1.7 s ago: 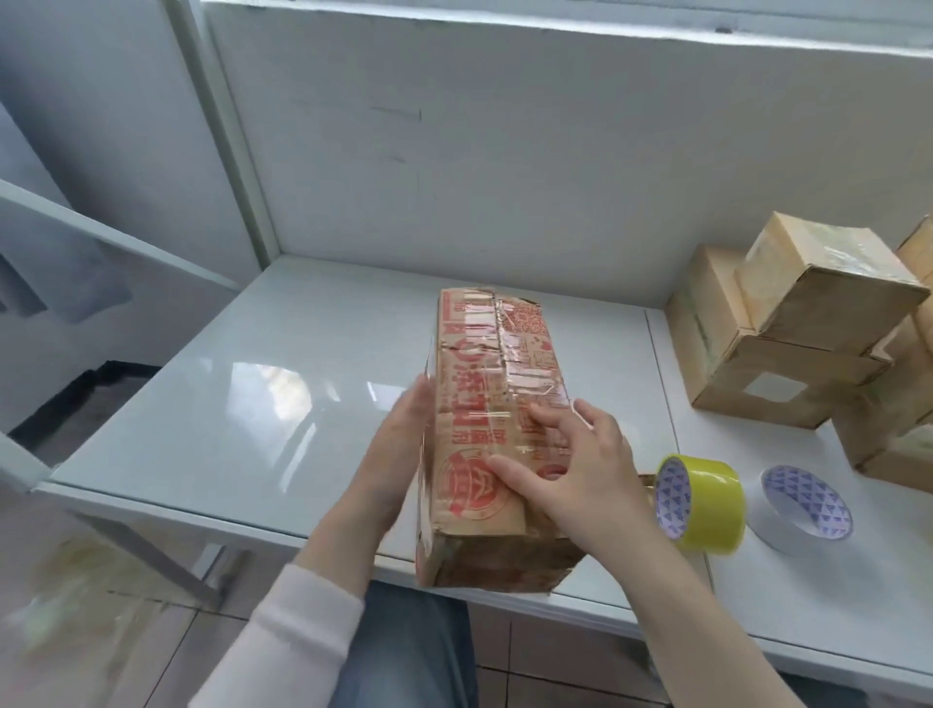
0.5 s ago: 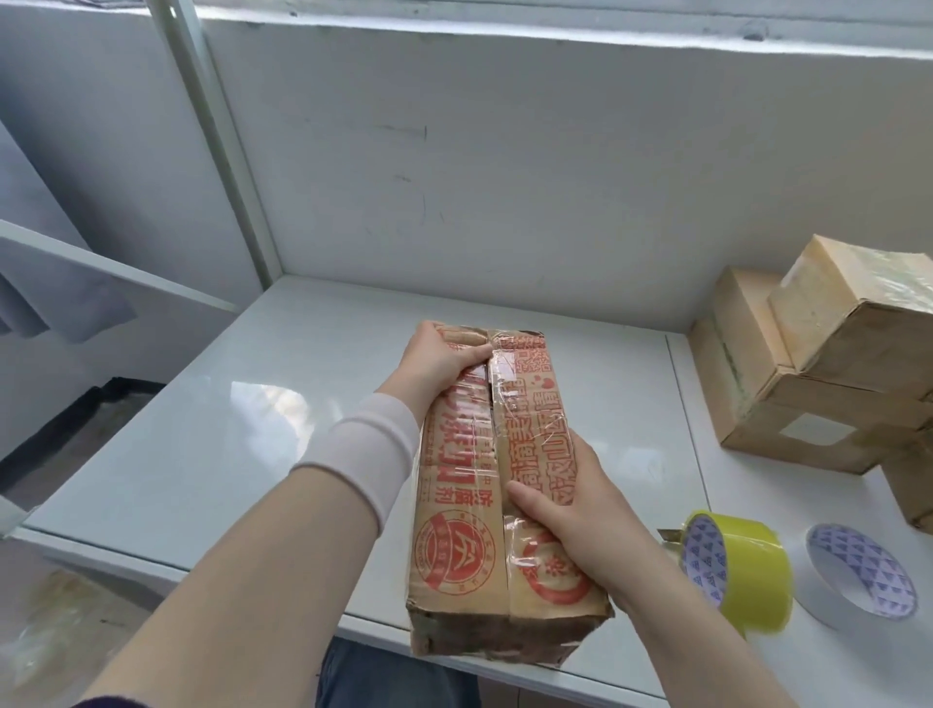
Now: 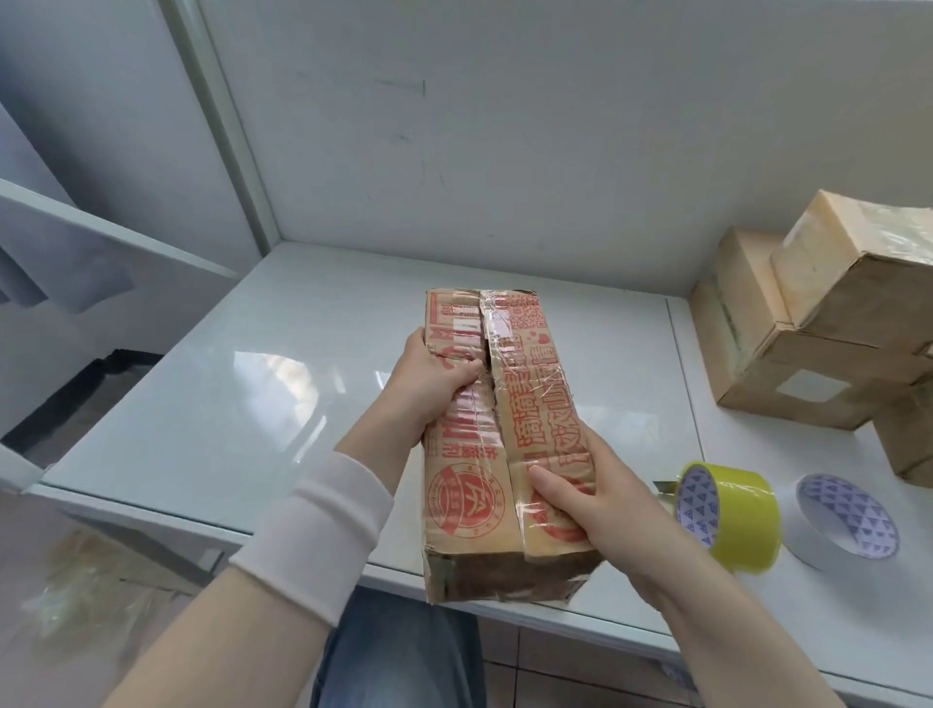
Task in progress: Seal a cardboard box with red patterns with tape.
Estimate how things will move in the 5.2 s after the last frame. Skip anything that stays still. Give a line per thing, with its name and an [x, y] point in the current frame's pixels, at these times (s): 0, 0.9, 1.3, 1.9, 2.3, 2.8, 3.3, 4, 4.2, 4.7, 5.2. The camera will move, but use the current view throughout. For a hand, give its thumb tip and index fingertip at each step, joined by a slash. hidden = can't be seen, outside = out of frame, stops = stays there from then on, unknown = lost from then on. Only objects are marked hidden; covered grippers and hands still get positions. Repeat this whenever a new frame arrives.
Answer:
cardboard box with red patterns: [499, 435] [480, 428] [480, 428] [480, 428] [480, 428] [480, 428] [492, 449] [537, 482] [531, 457] stops
yellow tape roll: [726, 517] [756, 541] [784, 580] [783, 541] [834, 569] [776, 466] [509, 327] [564, 367] [596, 376] [651, 398] [628, 411]
yellow utility knife: [666, 491] [724, 503] [745, 507] [796, 488] [827, 453] [686, 499] [729, 527] stops
left hand: [484, 363]/[457, 338] [759, 467]/[716, 452] [773, 546]/[749, 516] [757, 503]/[742, 461] [786, 471]/[780, 484] [687, 342]/[683, 359] [450, 239]/[430, 260] [506, 274]/[486, 291] [548, 272]/[531, 264] [553, 183]/[549, 186] [498, 116]/[495, 130]
right hand: [523, 460]/[533, 425] [751, 455]/[743, 433] [729, 477]/[714, 485] [775, 488]/[773, 482] [796, 451]/[803, 454] [676, 487]/[685, 494] [481, 519]/[527, 405] [556, 485]/[571, 368] [584, 421]/[606, 422] [647, 400]/[653, 414] [631, 360]/[606, 393]

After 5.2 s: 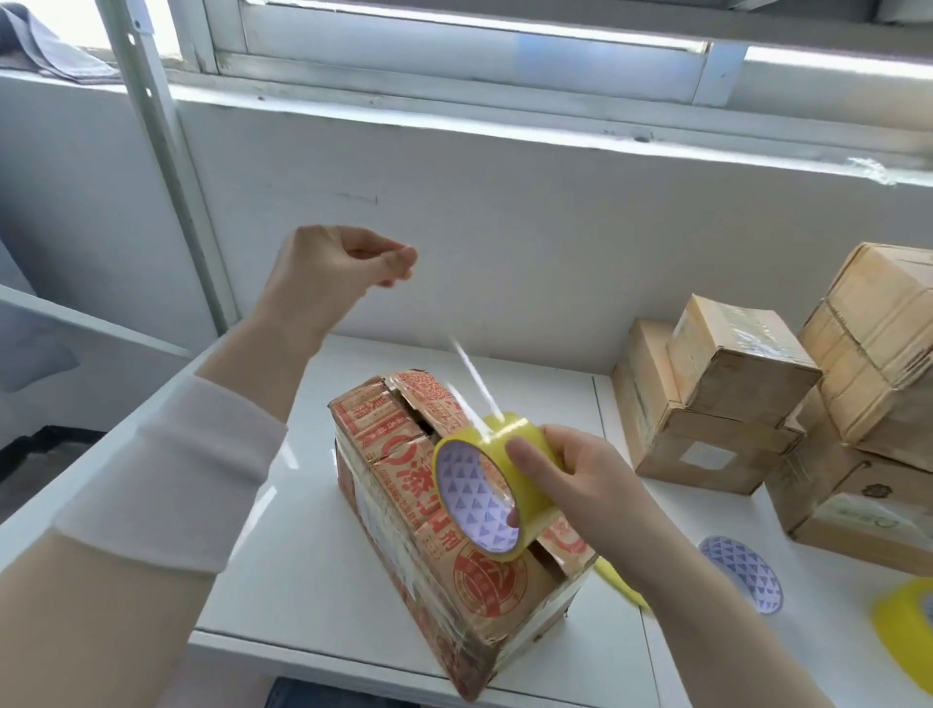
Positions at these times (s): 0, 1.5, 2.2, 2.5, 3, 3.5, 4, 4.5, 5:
cardboard box with red patterns: [445, 518] [459, 528] [449, 511] [447, 506] [460, 504] [455, 506] [448, 503] [421, 430] [398, 414]
yellow tape roll: [496, 486] [452, 444] [509, 499] [544, 535] [593, 676] [590, 679] [594, 657] [439, 280] [387, 242]
left hand: [418, 250]/[414, 261] [407, 359]/[395, 392] [405, 369]/[391, 389] [406, 370]/[390, 392] [405, 371]/[386, 399] [525, 548]/[522, 463] [510, 632]/[507, 536] [375, 328]/[372, 320] [344, 289]/[346, 296]
right hand: [507, 444]/[506, 469] [432, 385]/[439, 428] [521, 484]/[511, 492] [522, 505]/[543, 525] [566, 602]/[609, 659] [562, 614]/[591, 666] [605, 586]/[578, 604] [455, 199]/[415, 269] [378, 213]/[378, 232]

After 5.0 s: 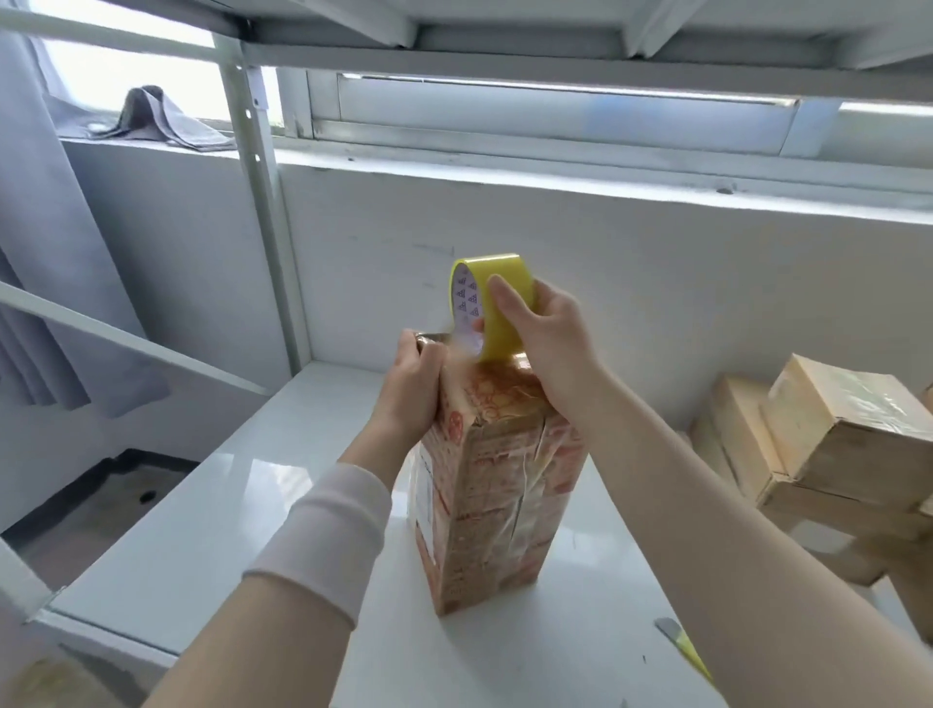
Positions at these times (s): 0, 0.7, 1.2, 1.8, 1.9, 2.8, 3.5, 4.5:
cardboard box with red patterns: [496, 482] [488, 474] [504, 462] [554, 563] [559, 569] [540, 577] [530, 561] [533, 547]
yellow tape roll: [491, 307] [576, 402] [565, 526] [592, 410] [570, 411] [530, 465] [584, 566] outside
left hand: [439, 348]/[436, 353] [433, 345]/[437, 351] [454, 423]/[431, 347] [498, 392]/[483, 386] [499, 408]/[497, 423] [459, 418]/[458, 419] [457, 418]/[454, 419] [452, 414]/[439, 405]
right hand: [485, 278]/[482, 297] [591, 355]/[554, 370] [566, 489]/[549, 509] [594, 332]/[553, 368] [550, 345]/[540, 378] [531, 461]/[524, 460] [590, 531]/[567, 540] [601, 704]/outside

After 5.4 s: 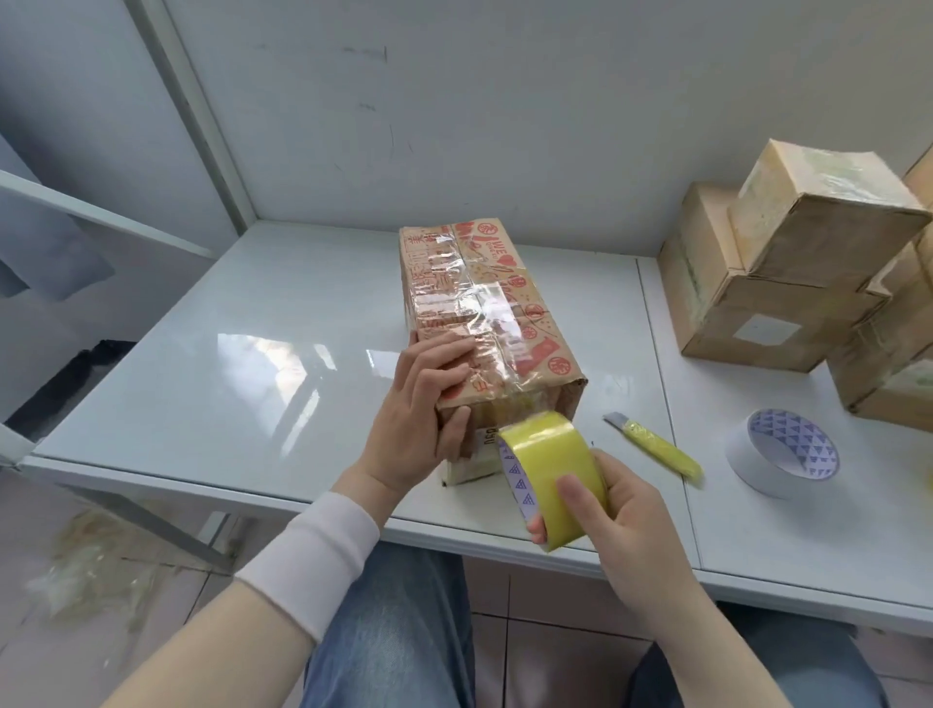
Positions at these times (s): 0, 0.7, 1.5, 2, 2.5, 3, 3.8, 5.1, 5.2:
cardboard box with red patterns: [484, 343] [503, 313] [498, 314] [510, 297] [508, 277] [523, 300] [488, 252] [487, 295] [487, 295]
yellow tape roll: [551, 479] [508, 80] [558, 181] [534, 338] [545, 335] [637, 52] [560, 341] [514, 476] [515, 475]
left hand: [477, 388]/[473, 365] [434, 148]/[441, 155] [424, 150]/[430, 158] [423, 142]/[447, 171] [471, 198]/[498, 190] [493, 234]/[498, 187] [464, 328]/[477, 296] [515, 435]/[488, 409] [513, 433]/[494, 411]
right hand: [559, 476]/[542, 468] [494, 33]/[486, 78] outside/[536, 127] [534, 289]/[506, 315] [551, 292]/[516, 317] outside/[609, 7] [555, 379]/[535, 365] [655, 447]/[667, 432] [654, 448]/[669, 437]

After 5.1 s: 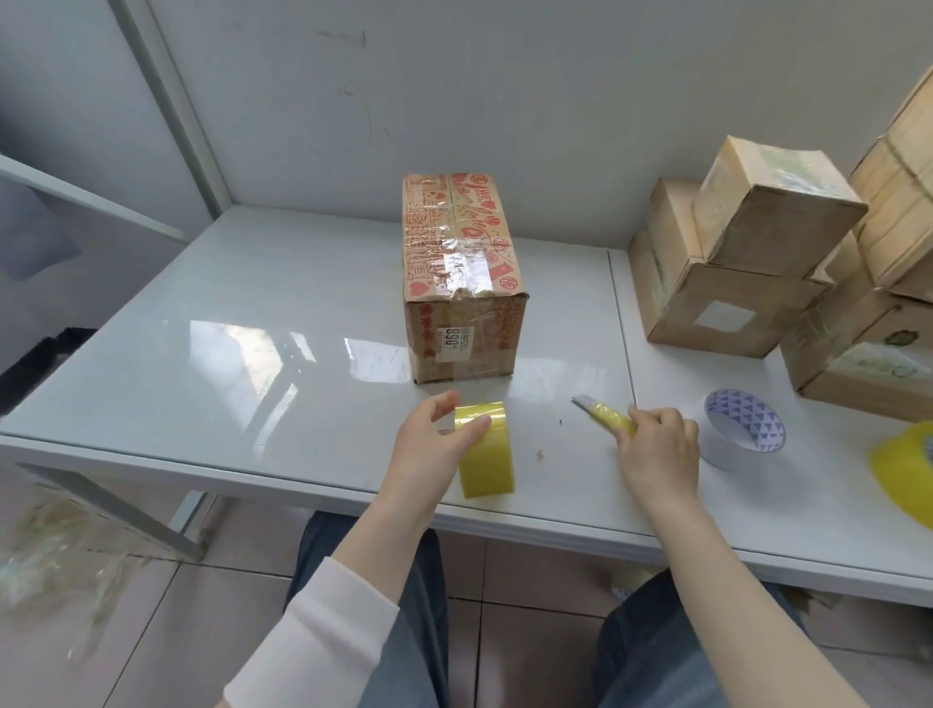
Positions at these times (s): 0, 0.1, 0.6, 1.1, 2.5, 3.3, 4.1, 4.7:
yellow tape roll: [484, 450] [484, 448] [490, 448] [486, 445] [511, 463] [636, 411] [638, 400] [638, 400]
yellow utility knife: [609, 418] [610, 417] [507, 368] [490, 368] [542, 387] [666, 389] [688, 400] [688, 400]
left hand: [485, 410]/[460, 387] [483, 408]/[466, 388] [467, 394]/[470, 392] [465, 385]/[467, 405] [520, 401]/[516, 416] [641, 416]/[632, 385] [460, 306]/[442, 260] [463, 330]/[451, 286]
right hand: [619, 425]/[632, 412] [619, 426]/[634, 416] [520, 382]/[505, 367] [513, 377]/[502, 369] [534, 395]/[537, 375] [674, 401]/[677, 398] [494, 334]/[515, 288] [461, 359]/[480, 278]

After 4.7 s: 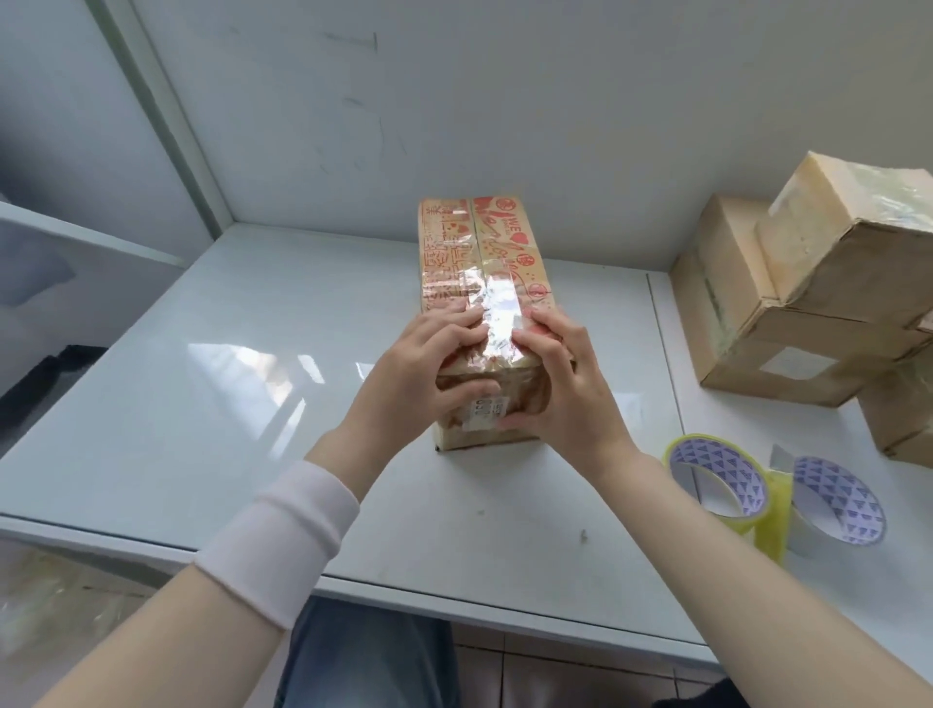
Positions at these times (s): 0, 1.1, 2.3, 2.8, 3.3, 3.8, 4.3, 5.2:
cardboard box with red patterns: [485, 314] [496, 396] [526, 351] [548, 374] [536, 366] [560, 343] [549, 455] [530, 430]
left hand: [495, 394]/[479, 339] [520, 301]/[508, 253] [501, 388]/[436, 284] [432, 245]/[443, 171] [488, 115]/[462, 143] [455, 212]/[475, 247] [511, 442]/[523, 414] [445, 271]/[431, 259]
right hand: [491, 424]/[515, 333] [499, 394]/[539, 327] [562, 419]/[584, 366] [700, 327]/[652, 262] [601, 191]/[622, 225] [598, 385]/[629, 274] [621, 581]/[660, 414] [520, 439]/[592, 347]

